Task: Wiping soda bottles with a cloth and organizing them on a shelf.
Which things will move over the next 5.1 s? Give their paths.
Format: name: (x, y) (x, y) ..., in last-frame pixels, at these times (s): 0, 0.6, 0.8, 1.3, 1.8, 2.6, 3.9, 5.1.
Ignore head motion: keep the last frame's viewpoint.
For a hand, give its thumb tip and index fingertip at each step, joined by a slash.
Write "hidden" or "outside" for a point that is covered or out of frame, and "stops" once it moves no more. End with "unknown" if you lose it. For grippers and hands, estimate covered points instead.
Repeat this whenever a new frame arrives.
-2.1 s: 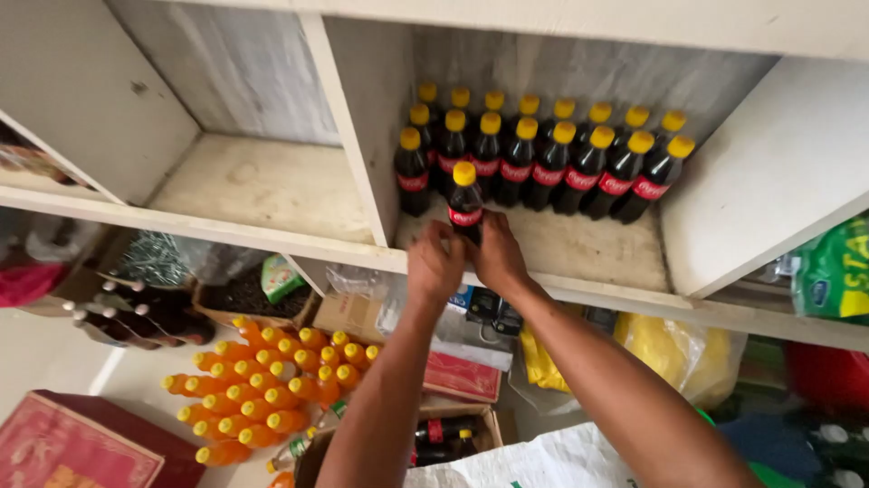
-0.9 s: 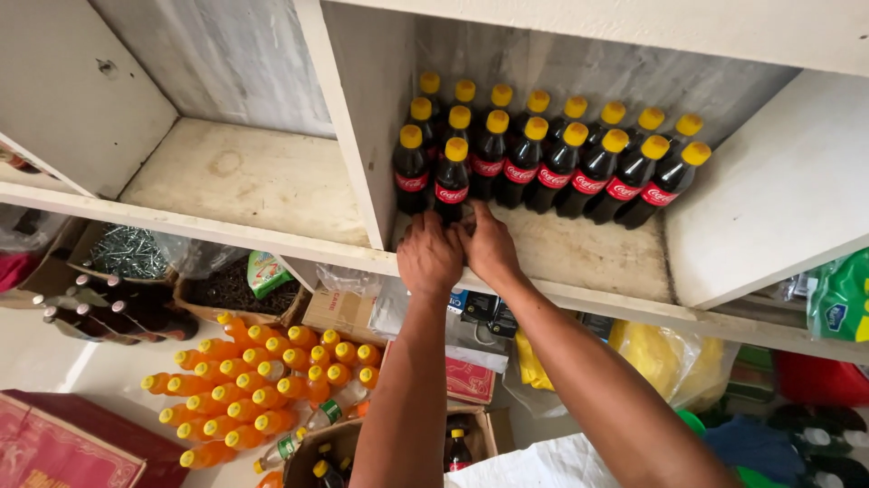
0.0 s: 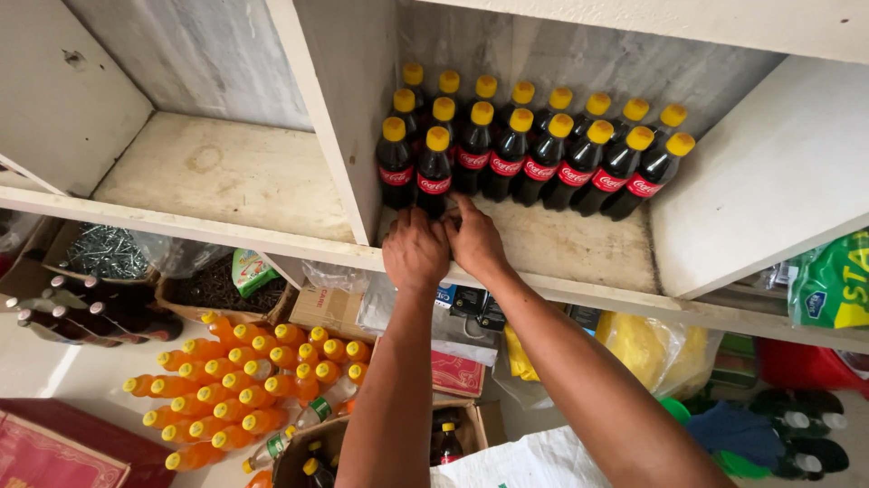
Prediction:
Coca-Cola bottle with yellow cap: (433, 178) (434, 177) (435, 176) (434, 176) (437, 176) (434, 231) stops
red cloth: hidden hidden hidden hidden hidden hidden (418, 451) outside
left hand: (436, 225)/(425, 222) (434, 224)/(425, 222) (434, 224)/(422, 219) (434, 226)/(422, 220) (434, 226)/(422, 220) (416, 302)/(415, 277) (320, 455)/(316, 448) outside/(361, 486)
right hand: (445, 221)/(446, 199) (445, 223)/(444, 199) (446, 223)/(445, 199) (447, 223)/(444, 200) (447, 224)/(444, 200) (461, 223)/(467, 202) (430, 444)/(421, 443) outside

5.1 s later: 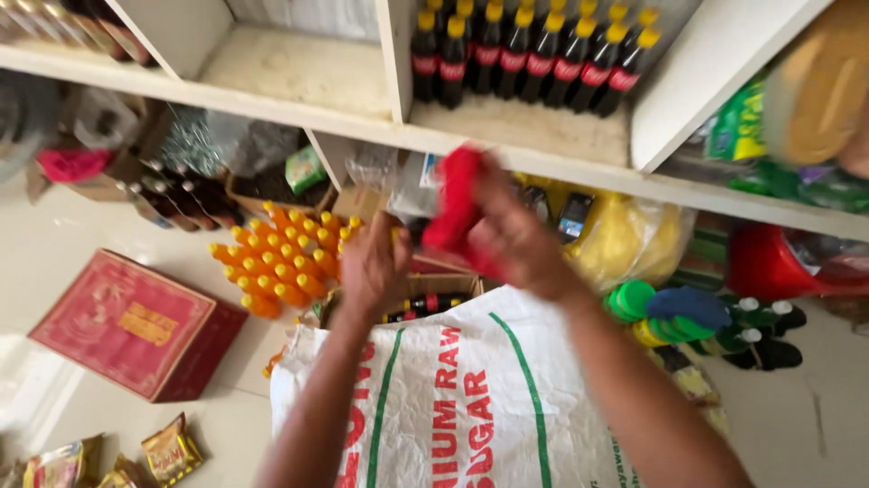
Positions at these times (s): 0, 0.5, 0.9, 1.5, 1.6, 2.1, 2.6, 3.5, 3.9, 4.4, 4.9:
Coca-Cola bottle with yellow cap: (399, 251) (437, 300) (465, 337) (442, 347) (450, 335) (466, 319) (487, 345) (526, 394) (539, 383) (542, 396) (539, 375)
red cloth: (458, 206) (511, 372) (489, 359) (505, 378) (510, 368) (518, 347) (493, 341) (543, 351) (564, 346) (559, 358) (547, 345)
left hand: (405, 233)/(394, 236) (441, 323)/(456, 331) (440, 314)/(458, 318) (365, 318)/(397, 318) (371, 319)/(412, 301) (447, 324)/(446, 299) (500, 331)/(509, 323) (519, 337)/(559, 386) (522, 367)/(568, 395) (541, 391)/(563, 403) (547, 377)/(550, 377)
right hand: (472, 228)/(456, 167) (454, 339)/(452, 330) (476, 326)/(467, 336) (485, 409)/(486, 337) (486, 389)/(492, 328) (513, 340)/(526, 314) (493, 358)/(502, 308) (518, 349)/(531, 335) (544, 327)/(539, 306) (532, 337)/(529, 324) (529, 306)/(536, 305)

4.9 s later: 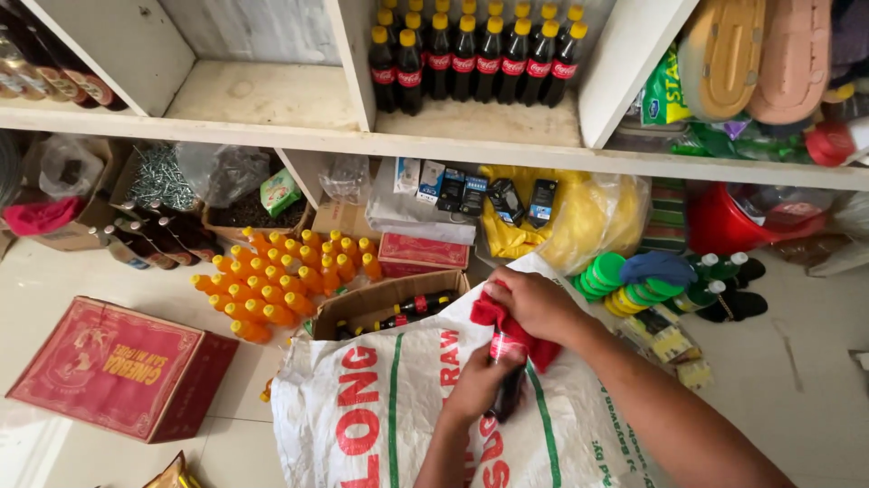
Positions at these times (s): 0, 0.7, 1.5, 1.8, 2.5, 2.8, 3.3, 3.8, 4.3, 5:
Coca-Cola bottle with yellow cap: (509, 357) (510, 368) (512, 358) (508, 363) (489, 336) (493, 353) (477, 317) (489, 327) (505, 319) (501, 344)
red cloth: (511, 325) (528, 330) (524, 331) (498, 315) (503, 294) (485, 308) (488, 304) (499, 300) (522, 288) (519, 314)
left hand: (516, 356)/(520, 359) (508, 351)/(533, 369) (525, 360)/(521, 354) (498, 351)/(536, 362) (480, 333)/(493, 339) (476, 326)/(512, 373) (483, 333)/(461, 302) (506, 353)/(487, 299) (508, 351)/(489, 302) (484, 348)/(508, 348)
right hand: (490, 291)/(498, 294) (498, 302)/(493, 305) (494, 308)/(503, 306) (491, 301)/(485, 292) (526, 270)/(508, 295) (511, 306)/(495, 306) (475, 346)/(470, 313) (504, 293)/(496, 290) (541, 267)/(526, 266) (510, 314)/(499, 292)

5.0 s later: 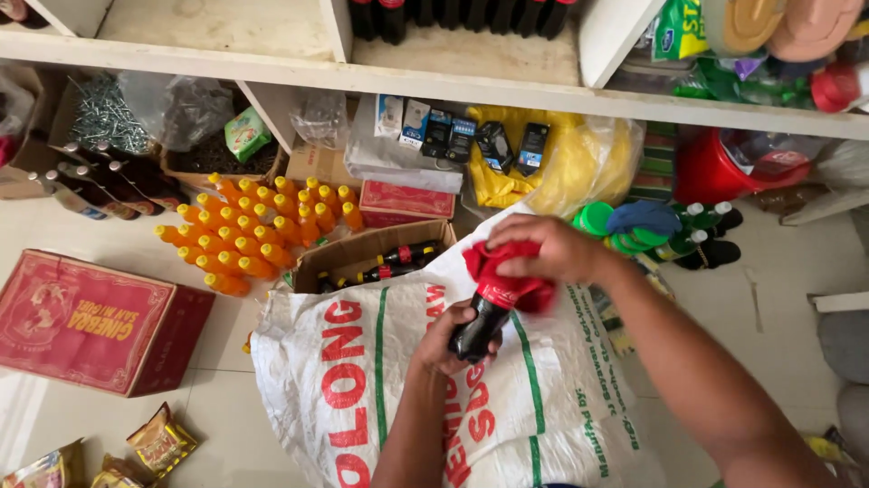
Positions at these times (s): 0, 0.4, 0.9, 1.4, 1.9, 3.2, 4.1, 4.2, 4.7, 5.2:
Coca-Cola bottle with yellow cap: (490, 304) (497, 293) (489, 296) (481, 312) (474, 327) (482, 335) (480, 341) (482, 334) (465, 322) (463, 325)
red cloth: (511, 274) (516, 266) (506, 263) (491, 281) (489, 292) (509, 298) (495, 288) (499, 269) (479, 286) (473, 284)
left hand: (472, 309)/(497, 308) (501, 314)/(500, 290) (498, 314)/(504, 300) (487, 327)/(493, 307) (480, 314)/(489, 313) (477, 338)/(484, 337) (463, 351)/(482, 343) (469, 349)/(488, 342) (495, 338)/(459, 297) (456, 335)/(458, 325)
right hand: (502, 275)/(490, 251) (498, 238)/(506, 210) (503, 264)/(498, 243) (490, 271)/(480, 227) (477, 265)/(476, 221) (500, 274)/(494, 261) (508, 265)/(500, 251) (533, 246)/(508, 239) (496, 281)/(475, 277) (483, 326)/(480, 291)

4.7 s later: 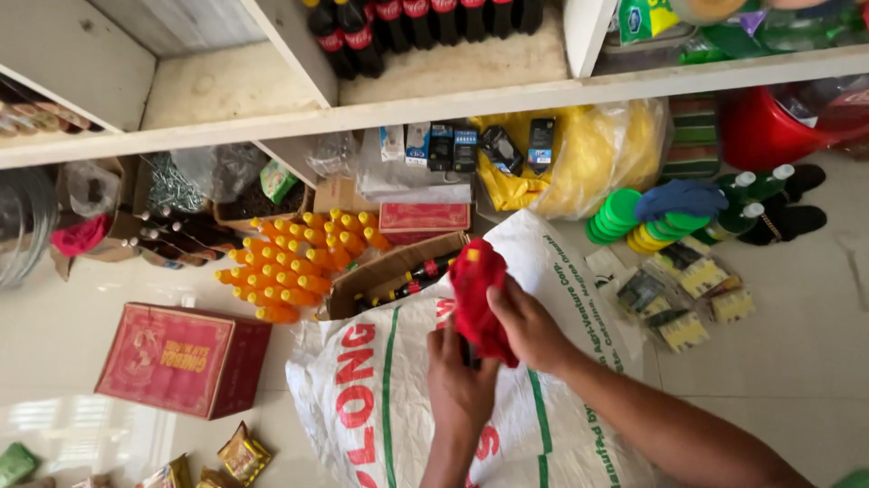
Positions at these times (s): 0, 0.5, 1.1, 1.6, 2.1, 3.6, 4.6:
Coca-Cola bottle with yellow cap: (470, 336) (468, 339) (466, 342) (479, 352) (495, 373) (480, 346) (479, 333)
red cloth: (479, 298) (464, 302) (482, 305) (493, 304) (510, 323) (485, 293) (494, 280)
left hand: (501, 348)/(461, 311) (462, 349)/(467, 337) (485, 363)/(472, 325) (454, 366)/(489, 360) (485, 396)/(494, 365) (449, 354)/(498, 373) (498, 349)/(479, 331)
right hand: (494, 292)/(477, 288) (477, 343)/(471, 308) (501, 284)/(477, 287) (511, 297)/(481, 289) (515, 325)/(495, 313) (482, 301)/(469, 295) (502, 292)/(494, 294)

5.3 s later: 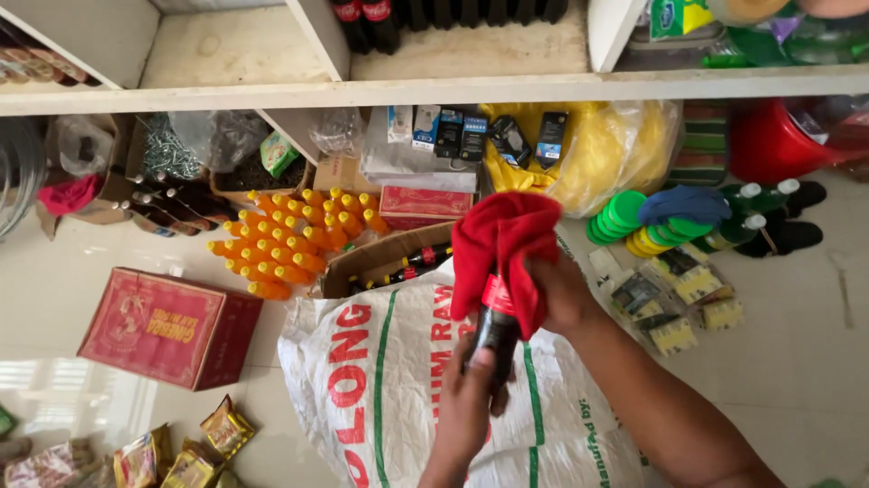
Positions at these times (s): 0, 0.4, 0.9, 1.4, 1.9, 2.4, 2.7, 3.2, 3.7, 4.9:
Coca-Cola bottle with yellow cap: (497, 312) (492, 315) (492, 333) (494, 339) (483, 334) (475, 325) (456, 294) (483, 319) (492, 319) (476, 336)
red cloth: (502, 248) (508, 260) (508, 250) (502, 276) (486, 270) (489, 262) (475, 303) (485, 285) (487, 272) (499, 320)
left hand: (483, 352)/(494, 337) (509, 357)/(472, 326) (459, 364)/(500, 365) (448, 360)/(483, 368) (453, 371)/(471, 365) (446, 370)/(467, 362) (460, 352)/(461, 330) (499, 357)/(476, 331) (459, 353)/(504, 360) (446, 267)/(451, 273)
right hand: (528, 267)/(513, 246) (516, 266)/(510, 254) (514, 254)/(507, 236) (504, 291)/(495, 275) (486, 273)/(487, 279) (500, 274)/(498, 265) (473, 322)/(463, 329) (495, 291)/(488, 296) (498, 307)/(486, 294) (485, 322)/(476, 331)

